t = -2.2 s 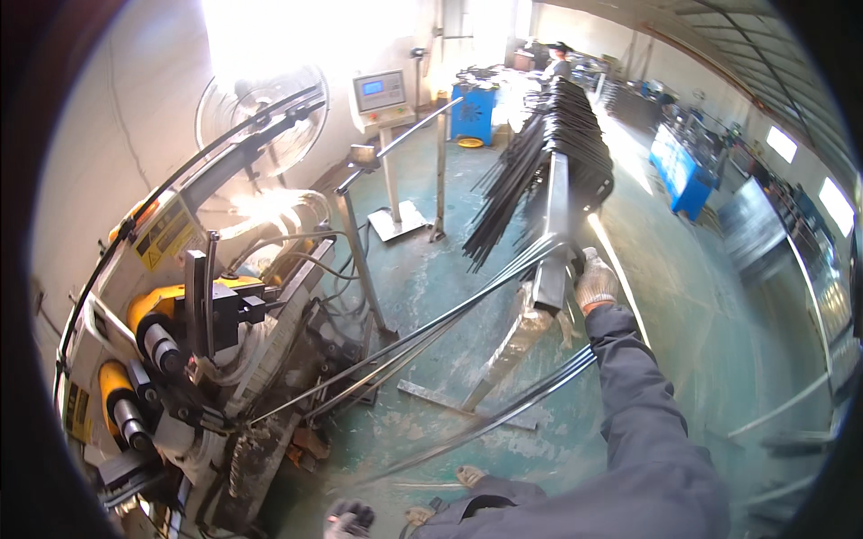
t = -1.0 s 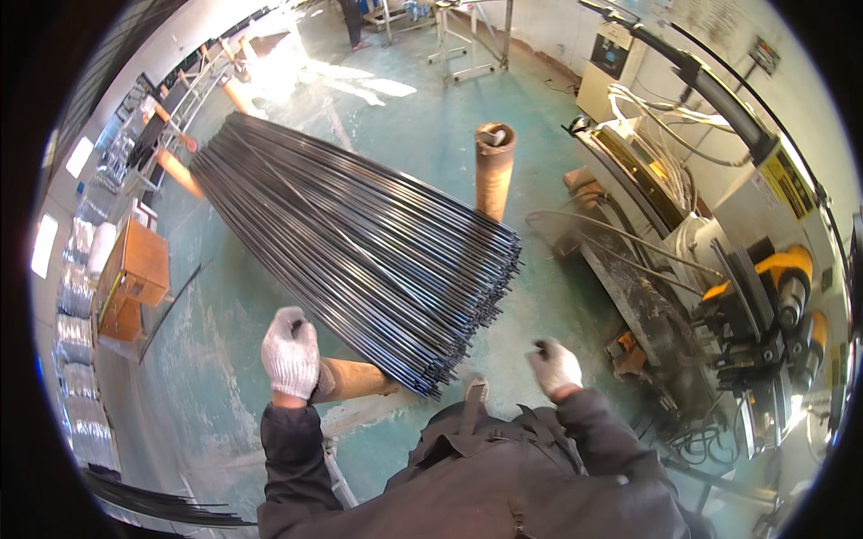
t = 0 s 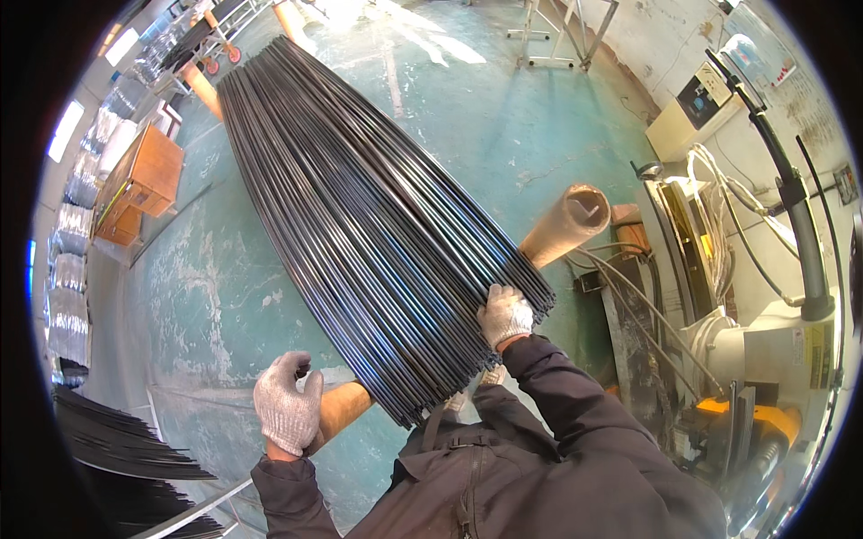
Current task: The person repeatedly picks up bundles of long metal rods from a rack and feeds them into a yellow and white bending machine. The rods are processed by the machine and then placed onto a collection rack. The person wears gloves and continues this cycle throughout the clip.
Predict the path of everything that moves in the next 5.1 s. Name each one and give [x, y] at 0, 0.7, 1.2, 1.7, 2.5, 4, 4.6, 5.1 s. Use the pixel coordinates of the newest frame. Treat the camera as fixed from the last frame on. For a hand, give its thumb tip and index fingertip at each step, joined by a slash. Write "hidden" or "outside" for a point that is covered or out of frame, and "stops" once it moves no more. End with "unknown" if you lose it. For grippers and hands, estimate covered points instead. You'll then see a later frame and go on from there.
bundle of black metal rods: hidden [396, 169] [397, 194] [443, 344] [648, 484] [724, 473] stops
left hand: [314, 376]/[304, 362] [311, 371]/[304, 360] [327, 375]/[321, 367] [438, 325]/[450, 332] [684, 401]/[686, 387] [741, 265]/[740, 275] [733, 267]/[731, 275] [746, 337]/[744, 345]
right hand: [486, 308]/[498, 298] [499, 286]/[504, 280] [488, 331]/[508, 326] [576, 533]/[584, 532] outside [720, 486]/[720, 485] [723, 492]/[716, 486] [697, 501]/[693, 497]

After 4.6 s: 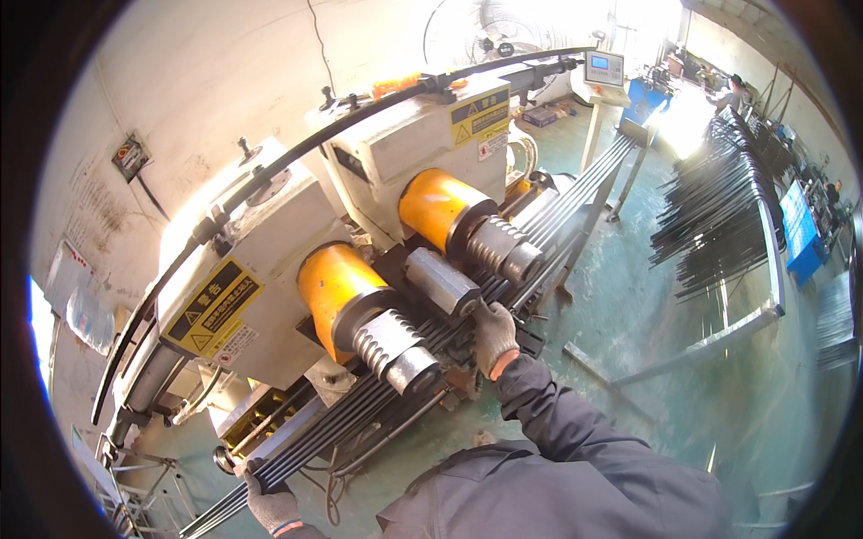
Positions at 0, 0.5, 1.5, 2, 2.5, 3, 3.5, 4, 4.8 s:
bundle of black metal rods: [456, 327] [453, 336] [416, 353] [494, 297] [524, 312] [497, 308] [463, 317] stops
left hand: [241, 473]/[249, 460] [282, 458]/[291, 440] [189, 532]/[193, 521] outside/[195, 527] [302, 504]/[299, 497] [320, 489]/[320, 476] [259, 491]/[259, 474] [209, 481]/[204, 470] [131, 286]/[122, 261]
right hand: [475, 294]/[471, 314] [501, 330]/[499, 328] [529, 435]/[530, 430] [491, 432]/[495, 437] [525, 394]/[534, 398] [516, 403]/[522, 404] [511, 314]/[503, 309] [480, 278]/[468, 281] [463, 268]/[456, 265]

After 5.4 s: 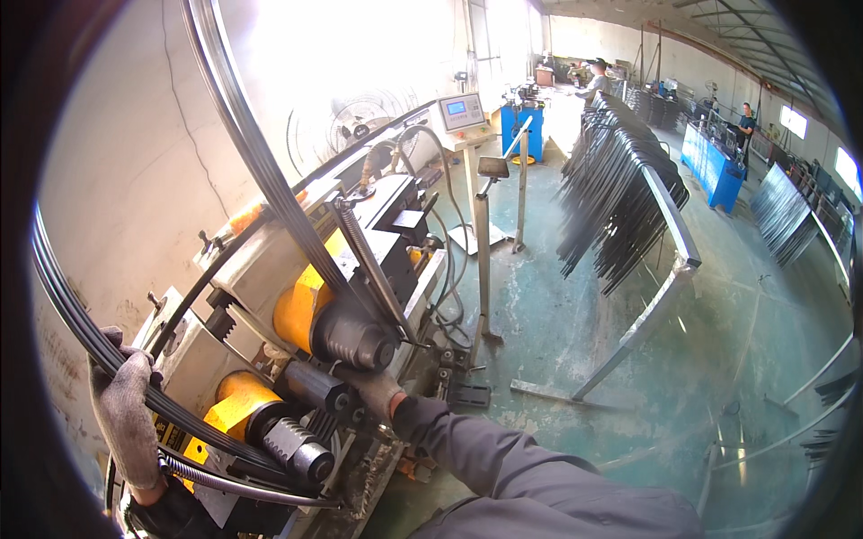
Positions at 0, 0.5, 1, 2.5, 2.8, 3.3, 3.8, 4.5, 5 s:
bundle of black metal rods: [334, 408] [334, 404] [333, 402] [347, 408] [349, 410] [504, 413] [710, 262] hidden hidden
left hand: [132, 358]/[123, 335] [131, 361]/[120, 339] [132, 361]/[120, 337] [121, 390]/[109, 366] [118, 391]/[109, 369] outside [538, 497]/[541, 487] [572, 533]/[559, 535] unknown
right hand: [338, 369]/[339, 366] [337, 372]/[336, 364] [335, 373]/[337, 365] [346, 388]/[345, 379] [345, 390]/[345, 383] [482, 393]/[482, 391] [700, 245]/[702, 244] [617, 375]/[617, 371] outside/[506, 532]

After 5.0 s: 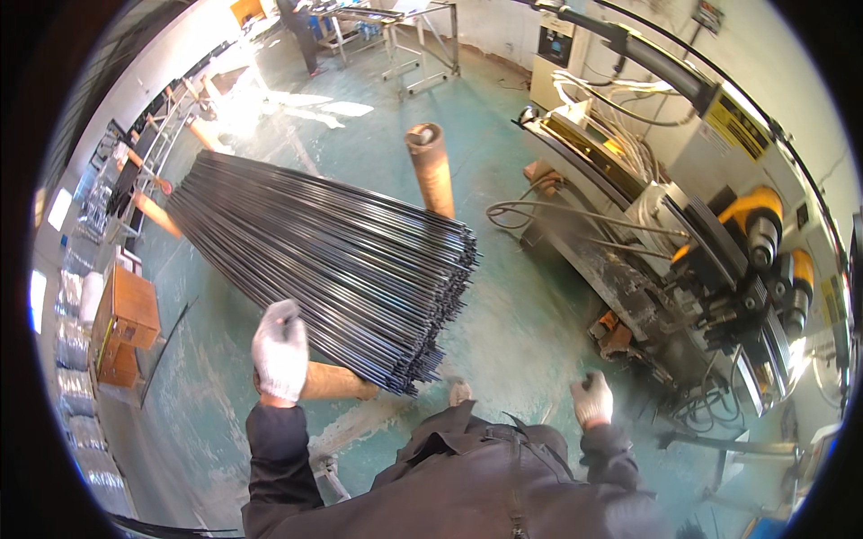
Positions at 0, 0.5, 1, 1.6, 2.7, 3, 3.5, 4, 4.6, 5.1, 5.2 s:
bundle of black metal rods: hidden hidden hidden [317, 203] [426, 313] [574, 327] [723, 297] [746, 295] stops
left hand: [299, 321]/[299, 312] [286, 340]/[281, 331] [289, 347]/[282, 338] [286, 341]/[279, 332] [414, 283]/[420, 287] [452, 195]/[461, 194] [635, 114]/[637, 110] [571, 95]/[577, 110] [611, 126]/[618, 136] [622, 138]/[628, 148] [629, 144]/[634, 154]
right hand: [573, 387]/[587, 378] [418, 269]/[438, 240] [421, 270]/[435, 246] [419, 268]/[428, 255] [615, 439]/[620, 441] [703, 446]/[708, 443] [742, 387]/[742, 380] [765, 333]/[764, 326] [746, 317]/[745, 322] [761, 319]/[747, 310] [759, 319]/[743, 311]

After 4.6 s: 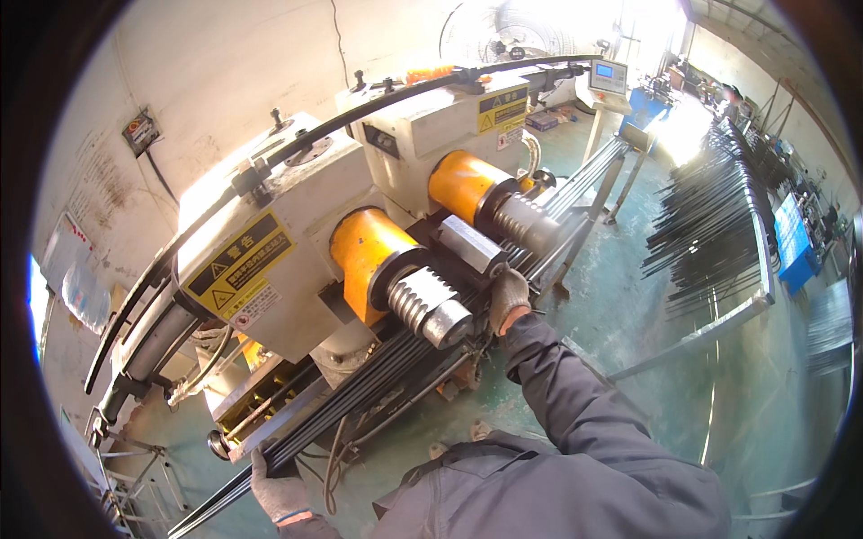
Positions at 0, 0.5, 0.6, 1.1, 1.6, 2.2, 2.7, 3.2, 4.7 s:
bundle of black metal rods: [475, 303] [474, 298] [474, 299] [476, 306] [429, 324] [431, 325] [502, 280] [539, 298] [477, 286]
left hand: [248, 454]/[259, 445] [261, 440]/[271, 431] [268, 436]/[279, 426] [276, 441]/[284, 424] [252, 467]/[259, 451] [183, 519]/[184, 507] [180, 529]/[187, 515] [311, 500]/[308, 491] [242, 457]/[240, 444]
right hand: [485, 269]/[487, 265] [500, 261]/[483, 282] [498, 265]/[482, 287] [526, 326]/[520, 328] [522, 358]/[524, 365] [539, 419]/[541, 416] [494, 405]/[497, 410] [537, 381]/[540, 378] [511, 275]/[494, 277]

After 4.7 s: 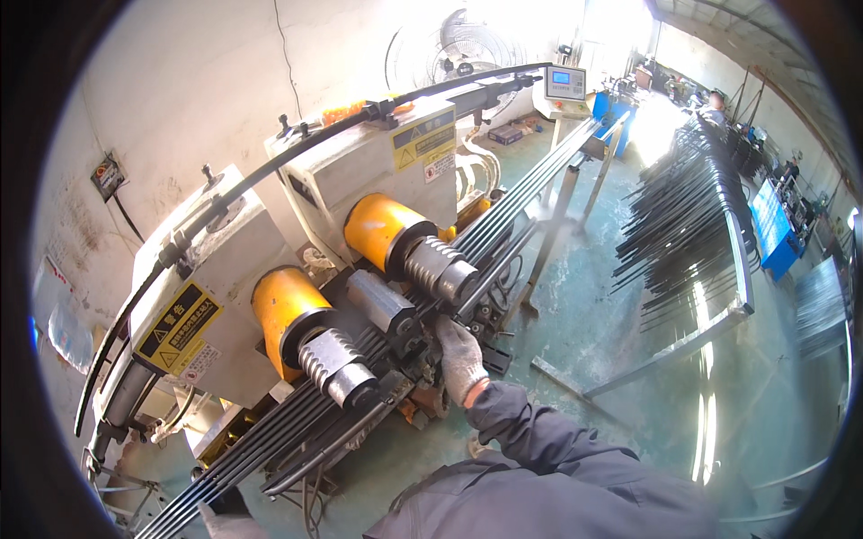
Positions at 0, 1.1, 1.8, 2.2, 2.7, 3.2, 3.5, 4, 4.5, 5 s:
bundle of black metal rods: [402, 334] [402, 343] [399, 345] [402, 344] [398, 346] [404, 346] [403, 342] [408, 342] [419, 345] [691, 385]
left hand: [204, 496]/[203, 484] [176, 243]/[172, 216] [177, 238]/[172, 211] [177, 239]/[173, 213] [173, 228]/[168, 211] [146, 246]/[142, 215] [145, 256]/[138, 225] [143, 257]/[136, 234] [103, 315]/[105, 298] [349, 528]/[359, 510]
right hand: [440, 319]/[427, 320] [400, 295]/[399, 285] [404, 295]/[396, 290] [403, 293]/[396, 289] [397, 299]/[395, 292] [405, 307]/[402, 302] [404, 311]/[401, 306] [401, 310]/[401, 305] [413, 324]/[409, 320] [682, 361]/[681, 362]

